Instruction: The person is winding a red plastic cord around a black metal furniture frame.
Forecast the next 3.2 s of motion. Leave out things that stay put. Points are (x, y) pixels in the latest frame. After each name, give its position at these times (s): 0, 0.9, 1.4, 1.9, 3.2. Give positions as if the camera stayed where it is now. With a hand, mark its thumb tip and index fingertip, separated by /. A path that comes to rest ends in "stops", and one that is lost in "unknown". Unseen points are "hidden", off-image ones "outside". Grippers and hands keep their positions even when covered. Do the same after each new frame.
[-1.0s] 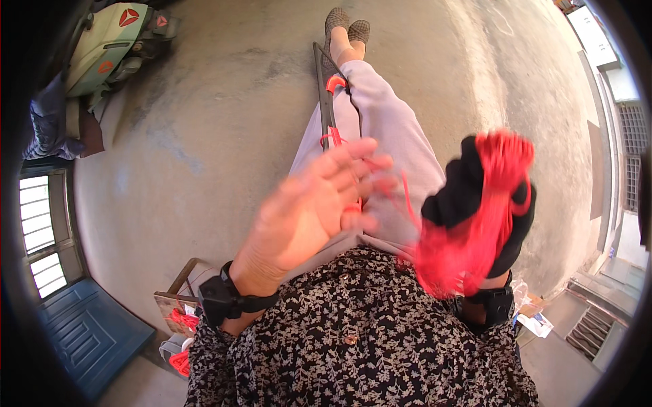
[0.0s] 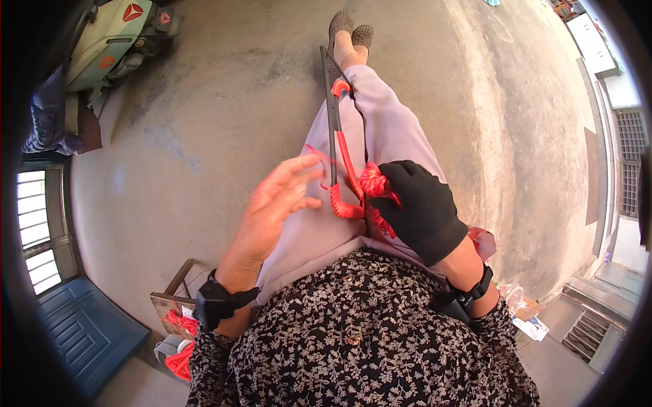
bundle of red plastic cord: (376, 189) (311, 179) (238, 168) (183, 221) (335, 188)
left hand: (301, 178)/(316, 158) (322, 186)/(321, 173) (197, 160)/(206, 136) (126, 177)/(154, 142) (326, 197)/(328, 174)
right hand: (379, 197)/(384, 172) (355, 187)/(354, 151) (333, 182)/(349, 111) (375, 189)/(368, 195) (351, 198)/(344, 173)

